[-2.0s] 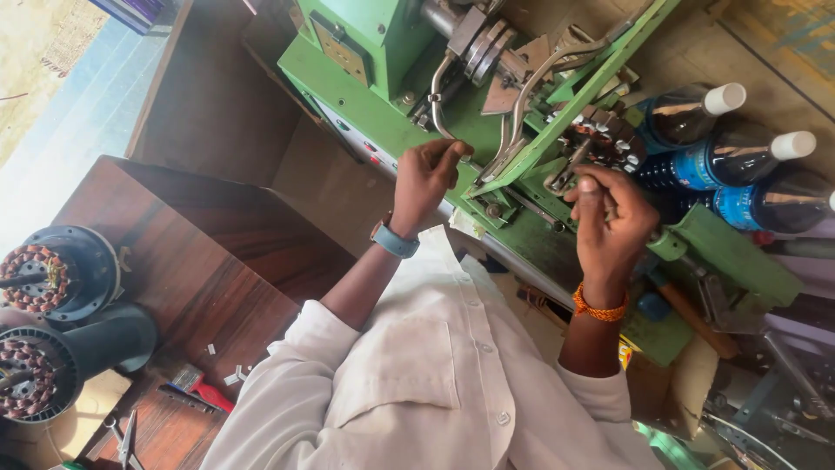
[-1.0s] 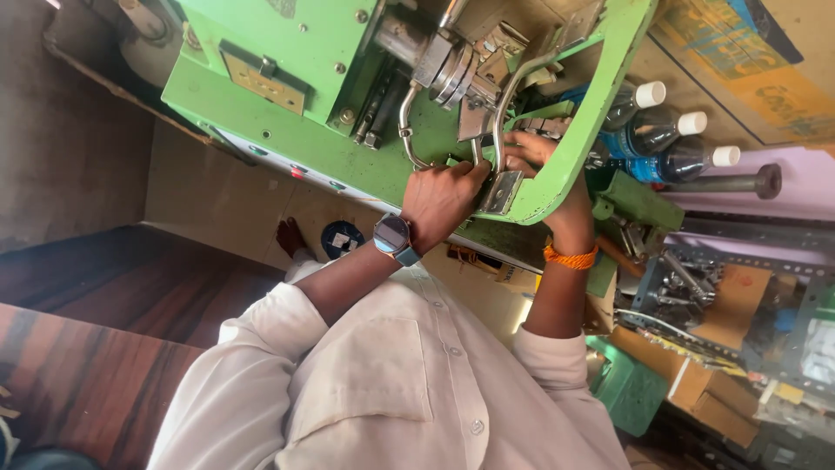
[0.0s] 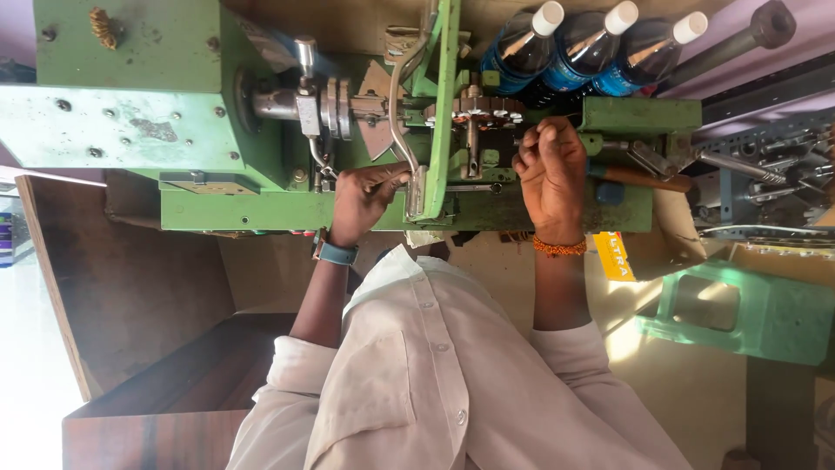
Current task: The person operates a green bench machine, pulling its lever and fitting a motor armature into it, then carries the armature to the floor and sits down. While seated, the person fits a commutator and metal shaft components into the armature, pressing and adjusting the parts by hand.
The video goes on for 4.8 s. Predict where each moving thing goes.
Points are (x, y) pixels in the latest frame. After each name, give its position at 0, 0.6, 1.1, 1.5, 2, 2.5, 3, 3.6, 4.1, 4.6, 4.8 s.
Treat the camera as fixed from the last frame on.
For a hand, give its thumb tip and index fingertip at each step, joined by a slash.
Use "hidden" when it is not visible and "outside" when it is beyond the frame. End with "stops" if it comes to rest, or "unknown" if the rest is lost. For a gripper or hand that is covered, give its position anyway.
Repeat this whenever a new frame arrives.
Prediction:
copper-wound motor armature with shaft: (475, 112) (475, 112) (475, 112) (475, 112) (472, 111) (480, 116) (476, 123) stops
left hand: (403, 180)/(406, 165) (399, 174)/(400, 160) (389, 177)/(381, 154) (413, 130)/(416, 109) (453, 137)/(467, 58) (473, 133)/(495, 94) (472, 147)/(484, 108) (474, 153)/(497, 122) (363, 130)/(364, 118) (319, 203)/(330, 199) (321, 204)/(331, 199)
right hand: (549, 130)/(543, 132) (565, 130)/(558, 128) (478, 187)/(478, 179) (451, 201)/(451, 196) (454, 204)/(449, 200) (450, 213)/(447, 208) (446, 223)/(443, 217) (507, 208)/(506, 203) (592, 206)/(585, 188) (517, 128)/(527, 111) (506, 122)/(516, 103)

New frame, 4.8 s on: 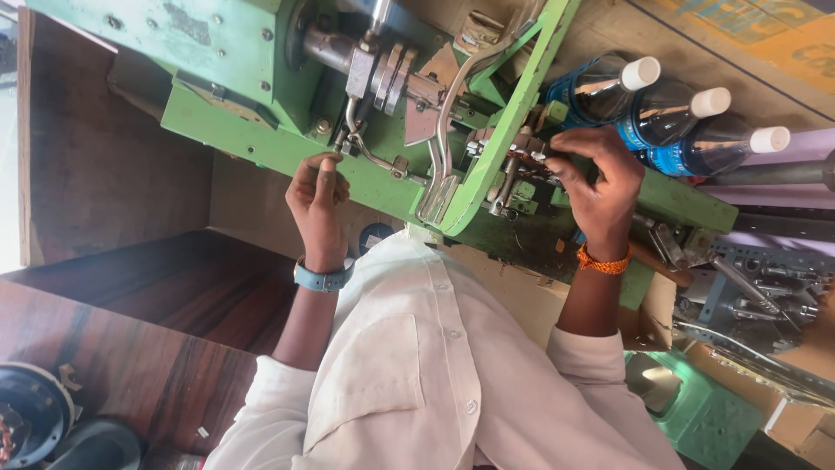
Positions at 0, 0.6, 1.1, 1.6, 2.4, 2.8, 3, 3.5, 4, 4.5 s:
left hand: (328, 163)/(340, 161) (374, 171)/(378, 165) (425, 174)/(427, 162) (436, 167)/(446, 162) (439, 159)/(447, 155) (436, 157)/(442, 150) (434, 158)/(439, 150) (425, 168)/(425, 163) (421, 166)/(419, 160) (414, 152)/(415, 147)
right hand: (544, 156)/(563, 141) (615, 187)/(610, 179) (643, 222)/(631, 209) (630, 229)/(619, 221) (614, 212)/(603, 204) (600, 213)/(590, 204) (602, 216)/(591, 208) (623, 220)/(610, 208) (573, 156)/(577, 151) (555, 141)/(564, 123)

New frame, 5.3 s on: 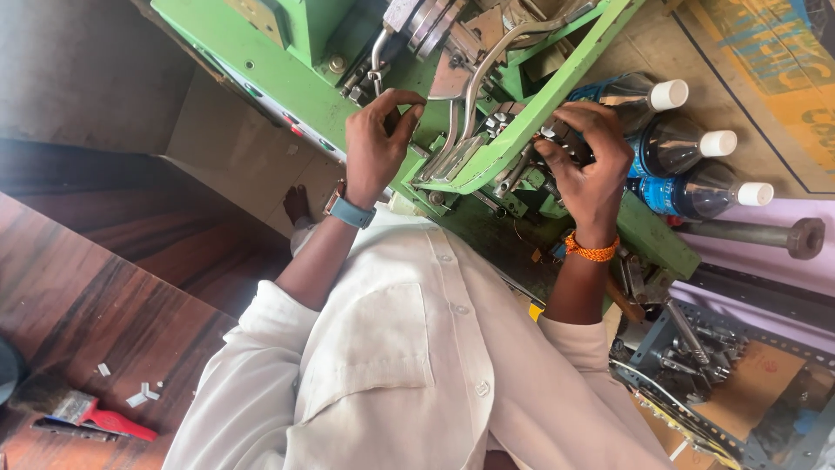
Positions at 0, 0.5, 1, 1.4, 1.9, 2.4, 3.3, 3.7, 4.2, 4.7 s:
copper-wound motor armature with shaft: (538, 134) (541, 133) (541, 120) (547, 120) (531, 135) (523, 151) (516, 146) (534, 133) (548, 117) (544, 121)
left hand: (420, 110)/(418, 103) (403, 108)/(402, 96) (296, 109)/(301, 107) (394, 97)/(397, 84) (436, 123)/(443, 68) (442, 74)/(482, 83) (428, 79)/(483, 101) (437, 75)/(509, 92) (511, 131)/(516, 90) (505, 117)/(496, 77)
right hand: (533, 140)/(558, 110) (527, 148)/(562, 100) (555, 132)/(589, 93) (564, 135)/(594, 100) (540, 142)/(571, 119) (634, 208)/(620, 188) (609, 131)/(579, 130) (530, 128)/(551, 99) (540, 122)/(574, 94) (544, 130)/(573, 99)

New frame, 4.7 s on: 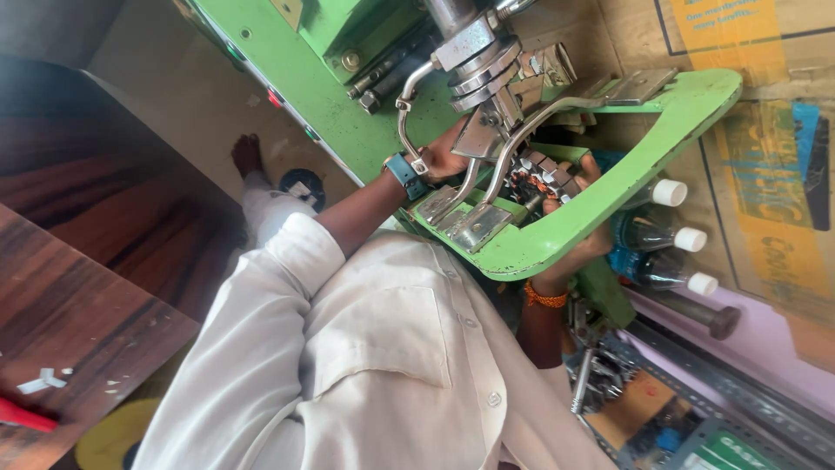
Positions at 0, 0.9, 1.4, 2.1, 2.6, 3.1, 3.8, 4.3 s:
chrome clamp lever: (581, 381) (581, 381) (581, 381) (581, 381) (581, 381) (578, 363) (573, 360) (574, 355)
left hand: (500, 151)/(499, 108) (408, 81)/(446, 71) (352, 55)/(421, 68) (390, 194)/(426, 162) (369, 144)/(374, 142) (556, 1)/outside (385, 165)/(393, 155) (420, 199)/(437, 179)
right hand: (546, 193)/(578, 171) (525, 182)/(555, 164) (536, 199)/(562, 149) (627, 349)/(611, 327) (631, 374)/(616, 361) (601, 346)/(597, 342) (595, 343)/(586, 339) (584, 345)/(591, 341)

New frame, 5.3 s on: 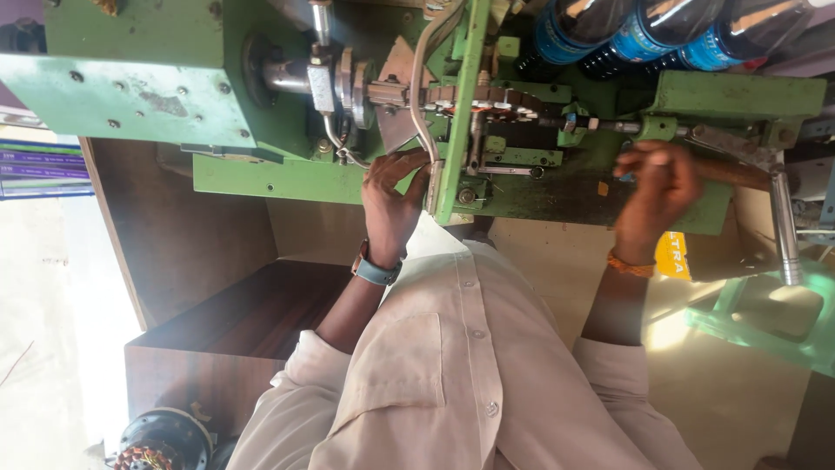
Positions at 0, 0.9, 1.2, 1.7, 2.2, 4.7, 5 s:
left hand: (429, 169)/(428, 156) (423, 161)/(419, 148) (422, 163)/(423, 154) (435, 171)/(436, 161) (431, 183)/(436, 169) (417, 139)/(401, 129) (426, 132)/(404, 116)
right hand: (658, 154)/(642, 149) (712, 161)/(682, 163) (654, 152)/(631, 154) (734, 106)/(706, 108) (646, 105)/(646, 99) outside outside

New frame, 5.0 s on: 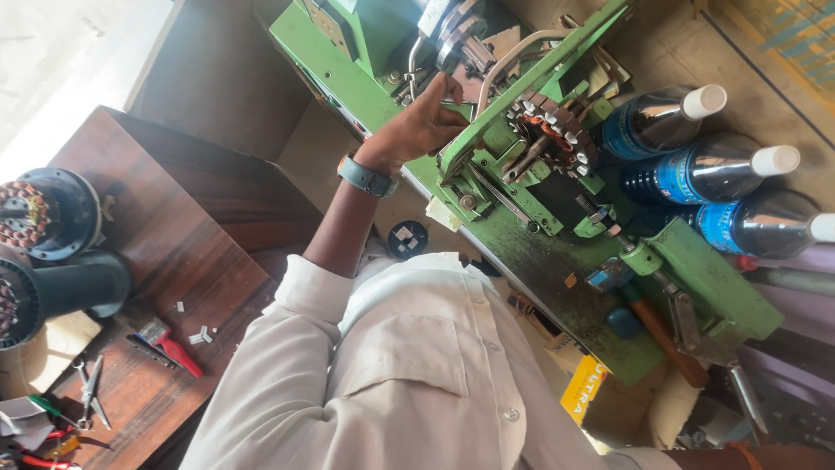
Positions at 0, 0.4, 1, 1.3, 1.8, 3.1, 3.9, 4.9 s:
copper-wound motor armature with shaft: (551, 133) (551, 133) (551, 133) (551, 133) (552, 132) (626, 146) (611, 159) (599, 176)
left hand: (466, 125)/(459, 99) (477, 129)/(471, 73) (496, 136)/(504, 89) (479, 138)/(477, 81) (466, 135)/(472, 121) (330, 237)/(340, 227) (365, 189)/(375, 163) (379, 167)/(390, 163)
right hand: (824, 352)/(805, 353) outside outside/(804, 459) (761, 441)/(744, 420) (537, 151)/(576, 107) (647, 156)/(693, 134) (626, 171)/(676, 151) (610, 184)/(656, 166)

